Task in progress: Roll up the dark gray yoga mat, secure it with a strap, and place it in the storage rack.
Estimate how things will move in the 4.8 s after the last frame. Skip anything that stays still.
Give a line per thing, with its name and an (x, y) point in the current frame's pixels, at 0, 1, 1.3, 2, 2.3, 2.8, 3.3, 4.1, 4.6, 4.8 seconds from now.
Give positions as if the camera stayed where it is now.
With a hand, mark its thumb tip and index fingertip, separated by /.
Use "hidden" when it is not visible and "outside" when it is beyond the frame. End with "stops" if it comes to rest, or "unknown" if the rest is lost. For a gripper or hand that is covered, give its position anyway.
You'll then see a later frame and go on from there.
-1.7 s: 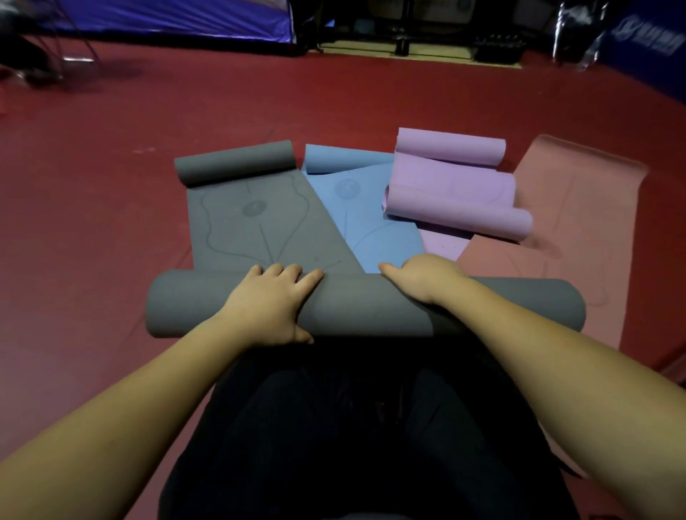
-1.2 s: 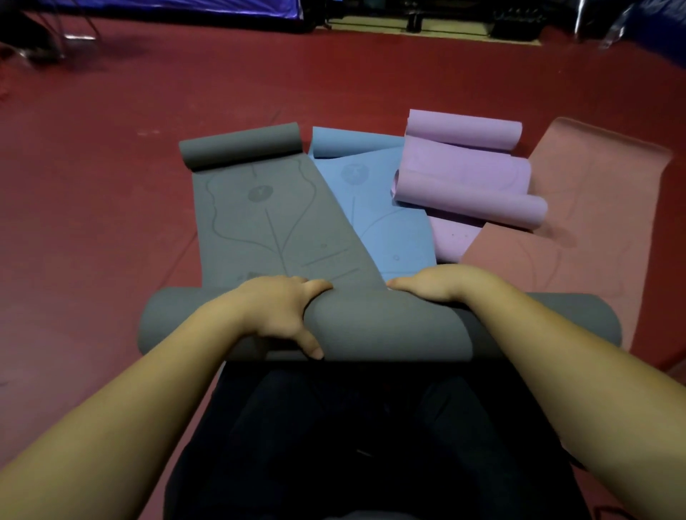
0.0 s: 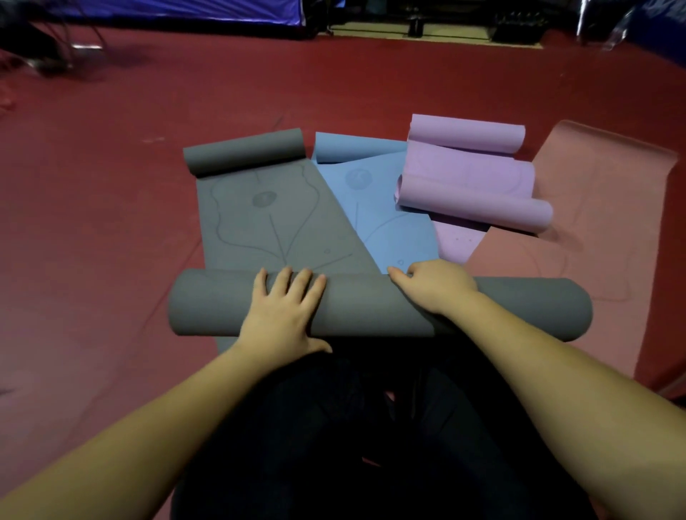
dark gray yoga mat: (377, 306) (385, 327) (378, 312) (369, 302) (373, 298) (383, 305) (382, 320) (380, 305) (384, 301) (390, 313)
left hand: (325, 355)/(313, 282) (331, 365)/(332, 288) (324, 337)/(331, 284) (338, 298)/(326, 270) (310, 347)/(312, 276) (320, 344)/(328, 265) (316, 359)/(331, 292) (329, 341)/(320, 277) (322, 343)/(327, 270) (324, 365)/(324, 283)
right hand: (391, 267)/(411, 282) (394, 276)/(407, 286) (402, 272)/(421, 291) (396, 266)/(412, 277) (391, 258)/(410, 266) (405, 256)/(417, 259) (399, 262)/(421, 282) (392, 266)/(415, 280) (395, 257)/(417, 263) (400, 262)/(419, 267)

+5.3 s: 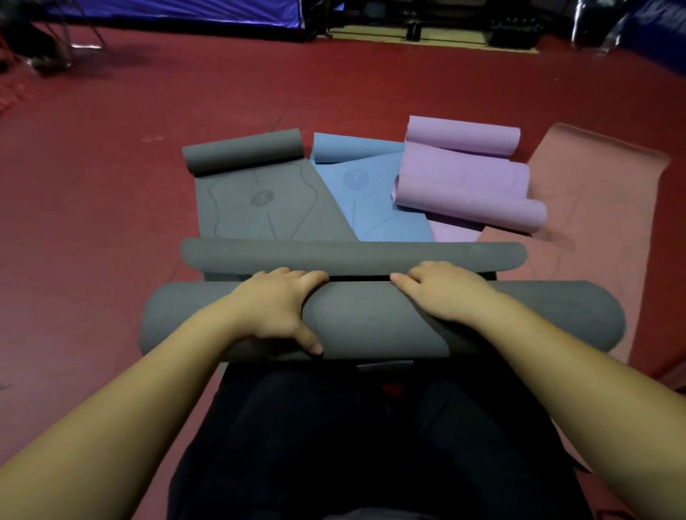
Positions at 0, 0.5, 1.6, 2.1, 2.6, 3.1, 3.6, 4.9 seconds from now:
dark gray yoga mat: (379, 315) (374, 302) (385, 312) (381, 302) (376, 291) (373, 291) (373, 286) (495, 175)
left hand: (323, 353)/(328, 282) (331, 311)/(332, 268) (332, 353)/(342, 273) (350, 312)/(341, 258) (344, 255)/(331, 214) (332, 230)/(307, 257) (322, 238)/(309, 266) (450, 205)/(475, 222)
right hand: (393, 274)/(408, 290) (386, 267)/(408, 278) (397, 262)/(407, 256) (387, 228)/(397, 227) (393, 230)/(404, 238) (392, 268)/(396, 261) (387, 262)/(403, 258) (565, 219)/(543, 228)

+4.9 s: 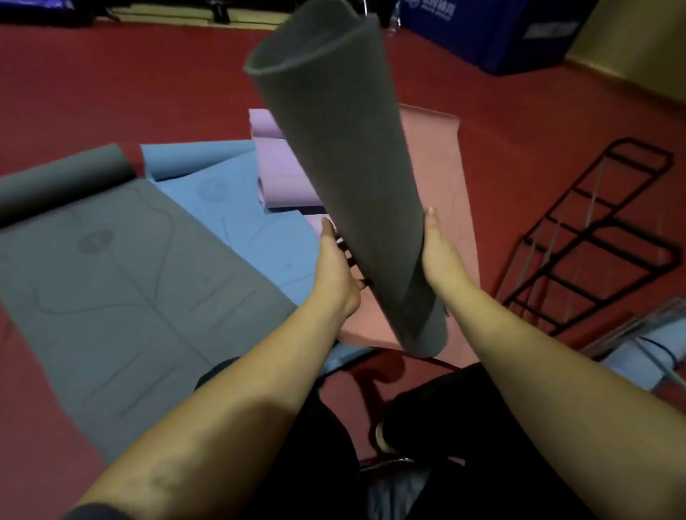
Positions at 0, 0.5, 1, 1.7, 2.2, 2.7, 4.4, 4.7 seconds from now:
dark gray yoga mat: (364, 182) (432, 313) (457, 363) (449, 355) (434, 348) (439, 340) hidden (562, 338)
left hand: (334, 220)/(361, 231) (401, 288)/(417, 294) (450, 277)/(443, 269) (433, 258)/(444, 260) (410, 270)/(432, 265) (427, 264)/(432, 259) unknown
right hand: (430, 211)/(414, 218) (474, 287)/(446, 293) (491, 284)/(470, 280) (479, 267)/(465, 262) (463, 261)/(446, 263) (474, 264)/(454, 266) unknown

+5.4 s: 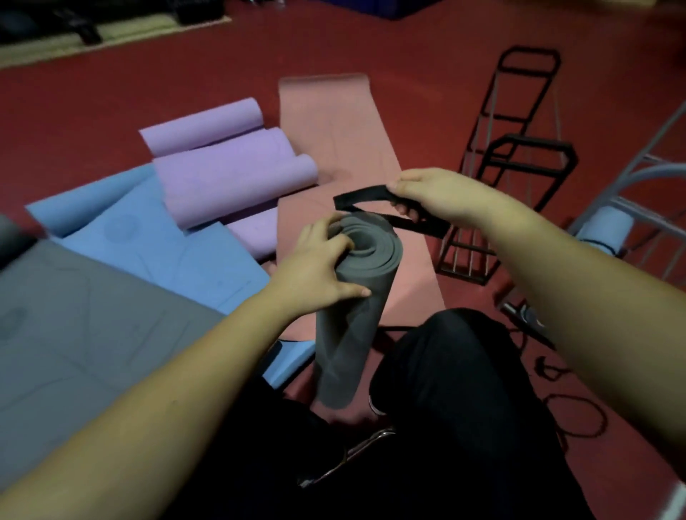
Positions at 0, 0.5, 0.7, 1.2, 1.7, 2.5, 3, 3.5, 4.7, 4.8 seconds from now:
dark gray yoga mat: (352, 314) (324, 340) (323, 341) (313, 326) (322, 330) (329, 330) (309, 305) (329, 319) (313, 306) (313, 306)
black strap: (386, 199) (343, 249) (321, 246) (347, 253) (328, 242) (322, 262) (343, 298) (342, 302) (317, 356) (320, 352)
left hand: (368, 296)/(349, 255) (341, 322)/(321, 278) (339, 325)/(320, 272) (317, 303)/(294, 262) (326, 317)/(304, 273) (288, 240)/(265, 280) (367, 346)/(321, 350) (319, 328)/(311, 321) (278, 356)/(293, 352) (275, 339)/(290, 343)
right hand: (385, 186)/(392, 205) (317, 243)/(334, 256) (318, 267)/(340, 273) (387, 285)/(390, 287) (325, 243)/(341, 227) (337, 255)/(342, 251) (312, 252)/(323, 254) (338, 235)/(352, 242) (347, 310)/(337, 319) (351, 312)/(339, 316)

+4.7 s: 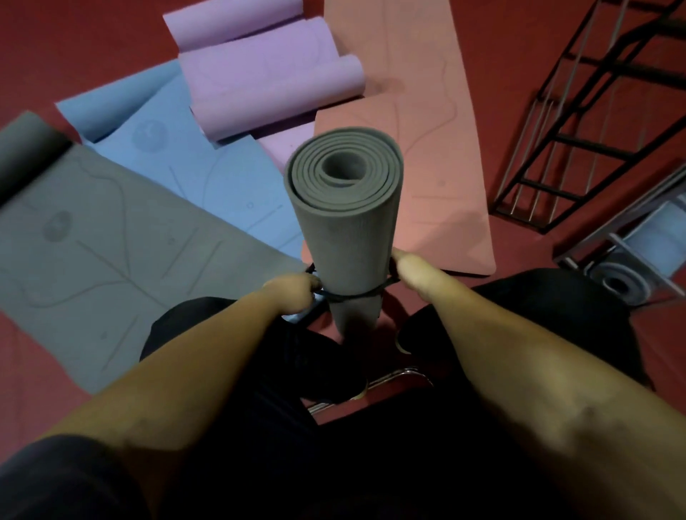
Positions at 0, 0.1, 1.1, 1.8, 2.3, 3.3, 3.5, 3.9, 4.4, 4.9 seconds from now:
dark gray yoga mat: (348, 244) (348, 244) (402, 183) (462, 251) (477, 256) (490, 239) (490, 238) (517, 224) (526, 215) (539, 208)
black strap: (349, 296) (354, 292) (397, 194) (476, 235) (499, 235) (514, 217) (516, 217) (543, 197) (551, 189) (562, 180)
left hand: (307, 291)/(324, 288) (305, 274)/(321, 279) (401, 211)/(379, 177) (471, 264)/(446, 238) (494, 256)/(460, 238) (488, 248)/(460, 234) (482, 253)/(461, 245) (496, 234)/(483, 227) (499, 222)/(490, 226) (528, 159)/(521, 163)
right hand: (387, 251)/(375, 258) (392, 253)/(377, 255) (422, 201)/(414, 201) (475, 260)/(460, 273) (497, 255)/(480, 266) (492, 253)/(489, 266) (460, 275)/(472, 273) (499, 243)/(520, 250) (488, 246)/(518, 259) (510, 244)/(536, 248)

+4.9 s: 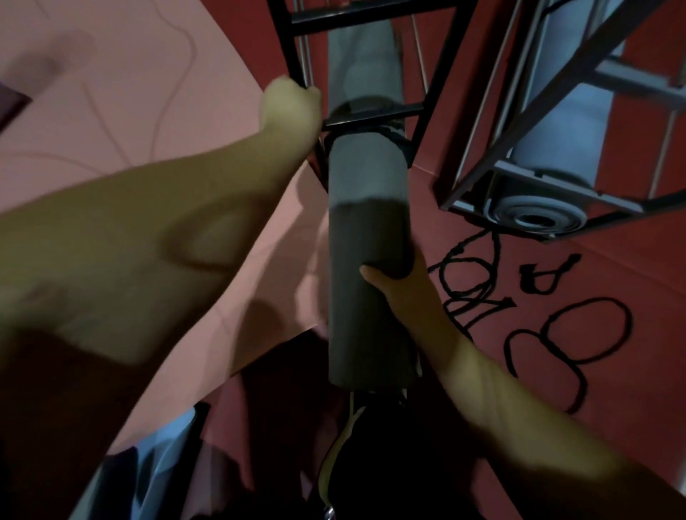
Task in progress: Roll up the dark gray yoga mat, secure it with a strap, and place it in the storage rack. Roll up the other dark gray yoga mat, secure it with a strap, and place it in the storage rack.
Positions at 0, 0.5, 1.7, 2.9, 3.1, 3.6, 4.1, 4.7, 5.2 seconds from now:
dark gray yoga mat: (369, 188) (355, 125) (367, 85) (362, 50) (352, 63) (352, 63) hidden hidden hidden
black strap: (368, 130) (356, 130) (361, 12) outside outside outside hidden hidden hidden
dark gray yoga mat: (4, 506) (4, 506) (4, 506) (4, 506) (4, 506) (4, 506) (4, 506) outside outside
left hand: (305, 95)/(303, 105) (312, 125)/(308, 137) (341, 128)/(353, 125) (330, 140)/(333, 143) (298, 187)/(300, 186) outside outside outside outside
right hand: (362, 265)/(408, 233) (365, 197)/(406, 180) (416, 211)/(401, 213) (419, 174)/(393, 173) (401, 205)/(373, 208) outside outside outside outside

